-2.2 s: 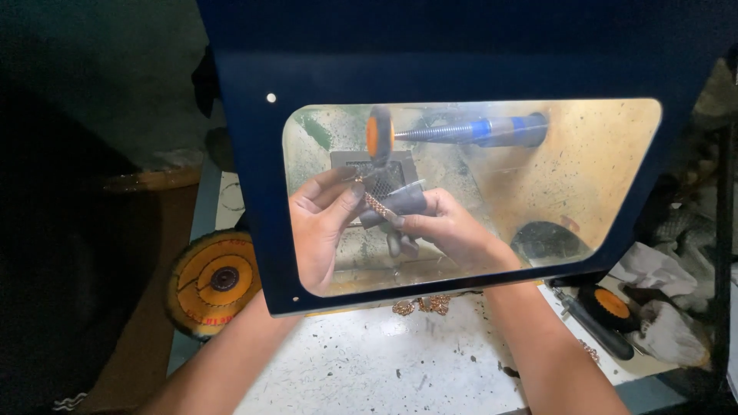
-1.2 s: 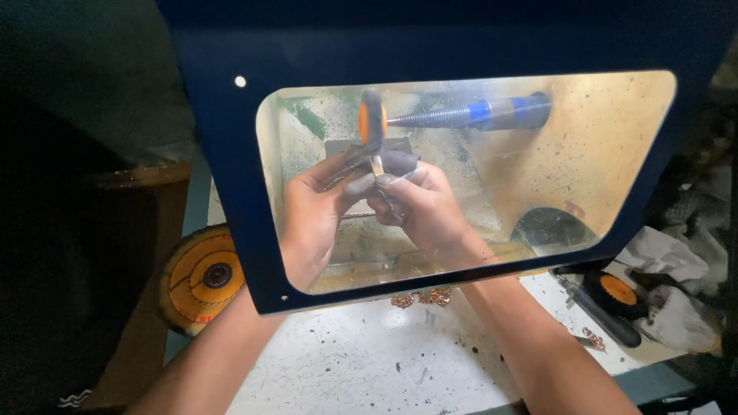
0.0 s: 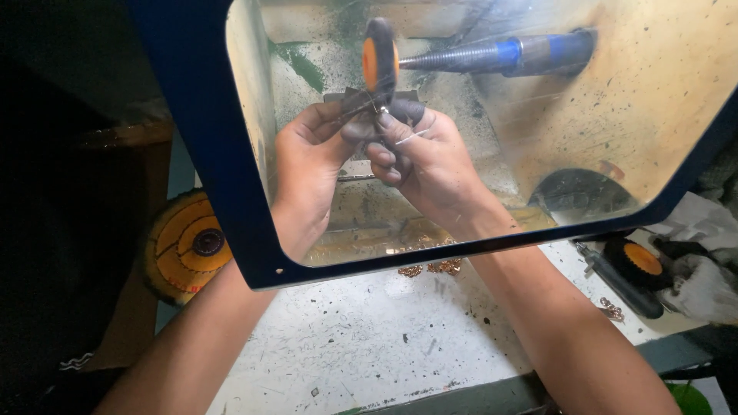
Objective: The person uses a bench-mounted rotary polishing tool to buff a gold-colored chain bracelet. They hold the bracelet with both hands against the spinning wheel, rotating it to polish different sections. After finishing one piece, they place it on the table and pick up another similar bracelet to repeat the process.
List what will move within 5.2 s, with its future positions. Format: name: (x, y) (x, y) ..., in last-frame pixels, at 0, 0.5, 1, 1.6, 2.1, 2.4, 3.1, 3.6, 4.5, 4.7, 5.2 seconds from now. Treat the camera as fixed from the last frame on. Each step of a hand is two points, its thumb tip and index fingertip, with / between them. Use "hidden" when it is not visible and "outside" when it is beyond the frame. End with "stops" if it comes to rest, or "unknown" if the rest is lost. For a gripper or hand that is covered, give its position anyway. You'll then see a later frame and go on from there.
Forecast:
gold chain bracelet with plate: (381, 111) (381, 113) (382, 110) (373, 126) (374, 142) (374, 140) (371, 136) (372, 133) (373, 136) (375, 139) (408, 150)
left hand: (369, 115)/(355, 102) (374, 114)/(360, 101) (376, 110)/(359, 100) (377, 145)/(353, 108) (373, 146)/(367, 118) (371, 137)/(361, 105) (359, 112)/(346, 91) (358, 111)/(348, 95) (355, 107)/(345, 93) (352, 117)/(350, 101) (408, 178)/(407, 170)
right hand: (373, 110)/(373, 124) (382, 119)/(380, 121) (382, 115)/(384, 129) (375, 154)/(385, 161) (391, 159)/(360, 139) (382, 161)/(367, 138) (378, 174)/(367, 131) (396, 160)/(386, 137) (407, 170)/(390, 143) (409, 147)/(382, 144) (421, 131)/(397, 129)

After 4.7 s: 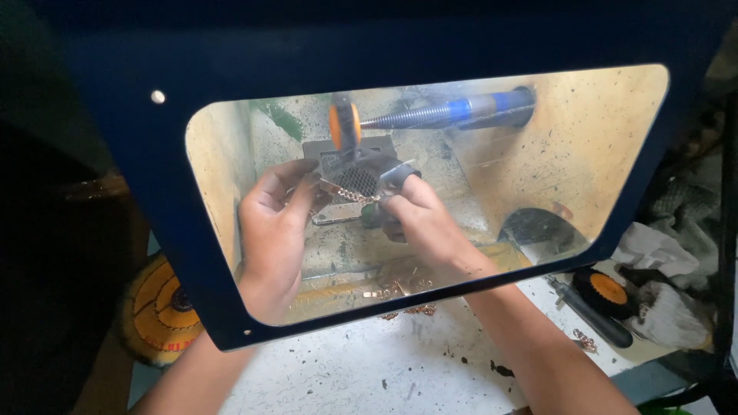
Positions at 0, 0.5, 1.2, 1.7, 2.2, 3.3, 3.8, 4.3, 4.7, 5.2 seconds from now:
gold chain bracelet with plate: (344, 191) (374, 200) (354, 200) (356, 190) (361, 201) (355, 189) (352, 177) (357, 168) (356, 168) (328, 154)
left hand: (320, 173)/(318, 158) (376, 226)/(378, 216) (343, 196)/(349, 195) (343, 195)/(340, 179) (358, 204)/(355, 190) (342, 189)/(335, 171) (342, 174)/(323, 156) (340, 166)/(329, 155) (335, 161)/(323, 156) (311, 165)/(308, 174)
right hand: (376, 197)/(351, 194) (384, 184)/(361, 183) (381, 202)/(369, 221) (401, 191)/(388, 212) (374, 205)/(357, 195) (385, 207)/(378, 210) (390, 191)/(378, 200) (381, 188)/(392, 195) (372, 188)/(352, 177) (345, 175)/(353, 191)

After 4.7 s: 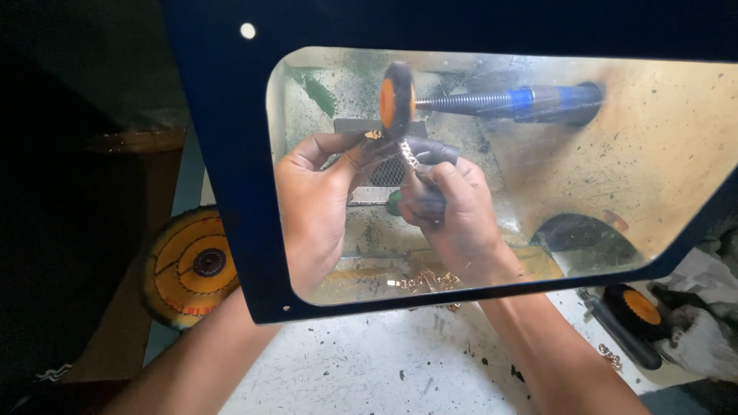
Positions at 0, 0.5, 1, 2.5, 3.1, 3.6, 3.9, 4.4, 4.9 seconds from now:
gold chain bracelet with plate: (404, 149) (377, 130) (372, 128) (391, 172) (389, 169) (397, 170) (399, 170) (409, 148) (395, 144)
left hand: (383, 138)/(369, 132) (356, 141)/(352, 149) (352, 133)/(352, 134) (381, 152)/(383, 148) (378, 156)/(377, 141) (375, 154)/(377, 133) (379, 147)/(384, 136) (373, 129)/(374, 115) (367, 119)/(354, 111)
right hand: (418, 172)/(399, 157) (391, 155)/(399, 172) (390, 147)/(394, 173) (415, 203)/(396, 210) (419, 206)/(374, 150) (431, 202)/(393, 143) (423, 192)/(417, 193) (419, 164)/(426, 172) (407, 155)/(402, 158)

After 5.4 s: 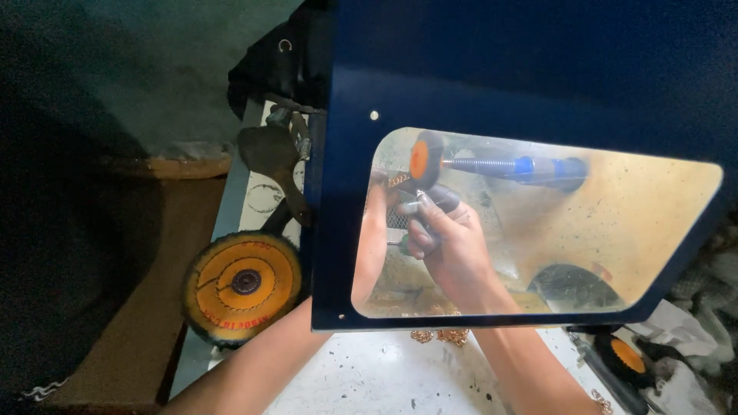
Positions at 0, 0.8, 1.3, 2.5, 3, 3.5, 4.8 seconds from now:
gold chain bracelet with plate: (404, 180) (405, 178) (430, 199) (409, 205) (407, 202) (407, 210) (416, 192)
left hand: (395, 172)/(375, 171) (384, 172)/(378, 168) (406, 183)/(400, 176) (388, 182)/(388, 169) (412, 206)/(414, 174) (407, 208)/(411, 170) (392, 184)/(388, 156)
right hand: (419, 198)/(410, 188) (420, 198)/(410, 196) (442, 214)/(433, 214) (424, 216)/(417, 217) (426, 218)/(422, 215) (416, 237)/(404, 226) (421, 200)/(411, 201)

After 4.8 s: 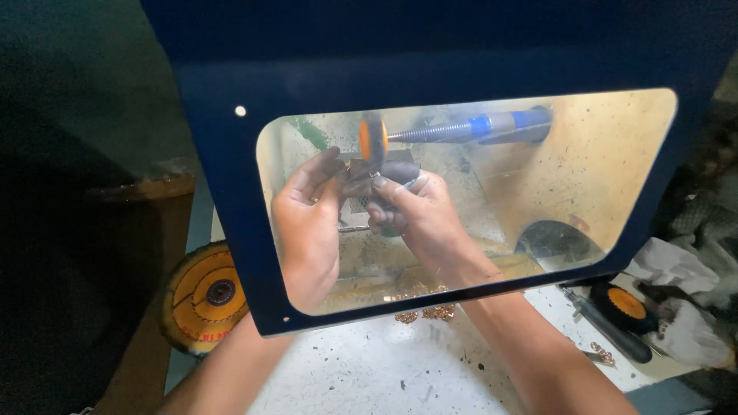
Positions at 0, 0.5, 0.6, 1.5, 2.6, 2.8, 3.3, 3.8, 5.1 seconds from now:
gold chain bracelet with plate: (371, 176) (381, 198) (390, 215) (346, 409) outside outside outside stops
gold chain bracelet with plate: (432, 314) (432, 314) (432, 314) (432, 314) (432, 314) (432, 314) (421, 301) (426, 307) (419, 318)
left hand: (343, 173)/(334, 144) (368, 200)/(348, 168) (369, 223)/(358, 188) outside outside outside (342, 400)/(359, 376) (413, 326)/(399, 322) (405, 319)/(403, 310)
right hand: (375, 184)/(365, 187) (396, 217)/(393, 221) (411, 234)/(405, 236) (432, 406)/outside outside/(424, 373) (461, 351)/(448, 290) (431, 313)/(426, 290) (444, 311)/(435, 289) (421, 331)/(423, 266)

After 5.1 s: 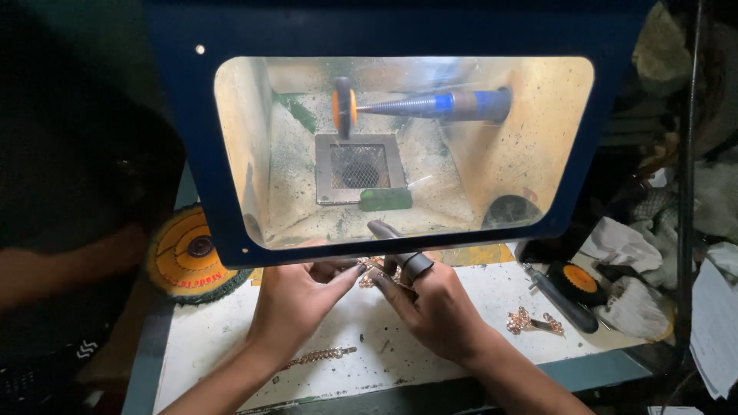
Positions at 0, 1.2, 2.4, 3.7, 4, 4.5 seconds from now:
gold chain bracelet with plate: (372, 270) (388, 272) (365, 271) stops
left hand: (360, 270)/(360, 264) (373, 286)/(369, 286) (343, 263)/(337, 257) (348, 274)/(350, 264) (343, 271)/(346, 267) (351, 269)/(338, 271)
right hand: (373, 281)/(377, 222) (397, 273)/(410, 290) (395, 284)/(393, 302) (382, 271)/(369, 252) (374, 272)/(366, 247) (371, 272)/(365, 238)

